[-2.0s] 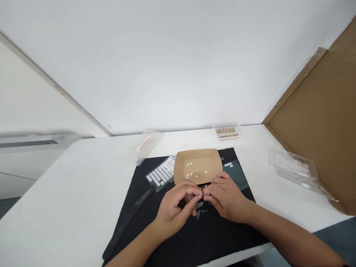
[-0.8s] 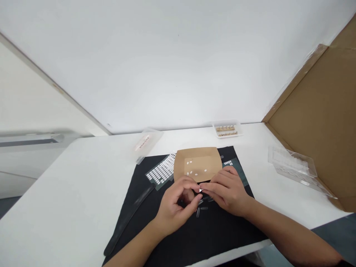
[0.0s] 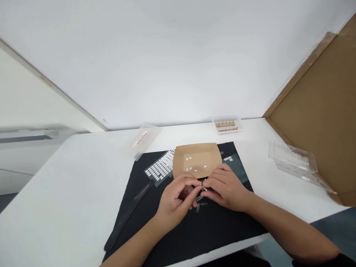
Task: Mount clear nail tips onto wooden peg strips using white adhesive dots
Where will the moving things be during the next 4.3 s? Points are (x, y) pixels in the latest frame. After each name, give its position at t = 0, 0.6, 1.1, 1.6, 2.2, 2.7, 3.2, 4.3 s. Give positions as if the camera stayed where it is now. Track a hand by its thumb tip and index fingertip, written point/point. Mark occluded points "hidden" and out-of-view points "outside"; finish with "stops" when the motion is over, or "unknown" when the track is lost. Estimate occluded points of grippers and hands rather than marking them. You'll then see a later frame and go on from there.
left hand: (198, 188)/(201, 186) (197, 187)/(200, 188) (197, 188)/(200, 189) (198, 188)/(201, 188) (199, 190)/(199, 193) (202, 192)/(198, 193) (204, 194)/(197, 197) (201, 188)/(201, 193)
right hand: (201, 193)/(205, 190) (201, 193)/(208, 192) (201, 194)/(208, 193) (201, 194)/(208, 193) (200, 197)/(207, 196) (201, 198)/(207, 198) (202, 193)/(202, 192) (204, 190)/(204, 188)

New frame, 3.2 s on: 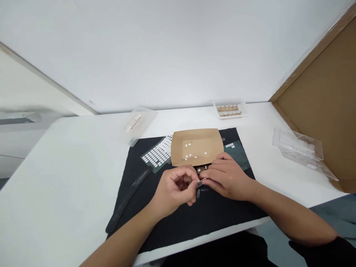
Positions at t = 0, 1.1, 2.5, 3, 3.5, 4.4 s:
clear nail tip: (203, 179) (204, 175) (203, 175) (220, 155) (222, 150) (222, 149)
left hand: (204, 182)/(196, 185) (201, 177)/(200, 181) (199, 169)/(196, 176) (189, 168)/(187, 168) (189, 165)/(191, 166) (187, 161)/(189, 160)
right hand: (202, 181)/(202, 179) (204, 178)/(203, 175) (203, 174)/(203, 172) (221, 154)/(217, 154) (224, 149)/(220, 150) (225, 149)/(220, 149)

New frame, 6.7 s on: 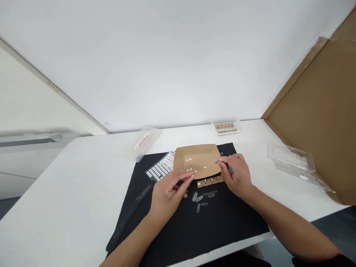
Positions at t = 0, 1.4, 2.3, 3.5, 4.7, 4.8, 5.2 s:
clear nail tip: (219, 162) (218, 161) (219, 163) (204, 191) (205, 194) (205, 194) (206, 197)
white adhesive dot: hidden hidden (185, 165) (203, 191) (202, 195) (203, 195) (203, 199)
left hand: (192, 178)/(194, 176) (189, 177)/(192, 176) (182, 170)/(183, 171) (202, 195)/(206, 187) (201, 195)/(205, 194) (202, 195)/(205, 195) (204, 201)/(206, 198)
right hand: (220, 163)/(217, 163) (220, 163)/(217, 162) (221, 163)/(217, 163) (203, 191)/(205, 189) (202, 196)/(206, 192) stops

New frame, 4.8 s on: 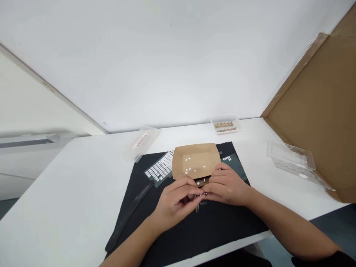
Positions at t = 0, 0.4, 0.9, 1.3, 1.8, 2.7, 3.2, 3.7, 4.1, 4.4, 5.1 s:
clear nail tip: (204, 194) (205, 196) (205, 196) (200, 194) (195, 184) (198, 182) stops
left hand: (201, 195)/(203, 195) (203, 200)/(205, 197) (203, 199)/(206, 199) (198, 193)/(202, 194) (191, 185)/(194, 186) (194, 182)/(197, 182) (194, 182)/(197, 184) stops
right hand: (201, 197)/(206, 191) (202, 197)/(206, 193) (202, 198)/(207, 194) (202, 198)/(205, 188) (205, 191)/(202, 183) (222, 165)/(218, 157) (224, 168)/(222, 162) stops

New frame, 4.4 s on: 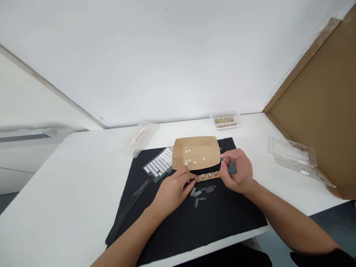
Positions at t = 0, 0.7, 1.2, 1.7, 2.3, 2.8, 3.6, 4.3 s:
right hand: (223, 164)/(221, 158) (223, 164)/(221, 158) (223, 165)/(219, 165) stops

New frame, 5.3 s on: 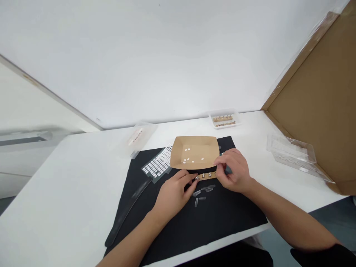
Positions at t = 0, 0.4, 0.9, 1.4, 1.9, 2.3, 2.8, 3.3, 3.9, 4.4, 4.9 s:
clear nail tip: (211, 186) (211, 186) (211, 186) (211, 186) (211, 186) (211, 186) hidden hidden (201, 179) (198, 181) (198, 182)
left hand: (196, 179)/(197, 177) (196, 180)/(198, 180) (195, 179)/(196, 183) (194, 179)/(196, 183) (186, 175)/(190, 174) (176, 168)/(179, 166) (175, 169)/(180, 166) (177, 170)/(181, 167) (192, 181)/(196, 180) (196, 182)/(196, 183) (195, 183)/(197, 186)
right hand: (220, 164)/(215, 165) (220, 164)/(215, 166) (220, 164)/(215, 166) (219, 164)/(214, 163) (230, 155)/(221, 154) (229, 163)/(231, 156) (207, 191)/(211, 193) (209, 192)/(213, 198) (208, 176)/(204, 176) (199, 183)/(198, 182) (199, 186)/(197, 182)

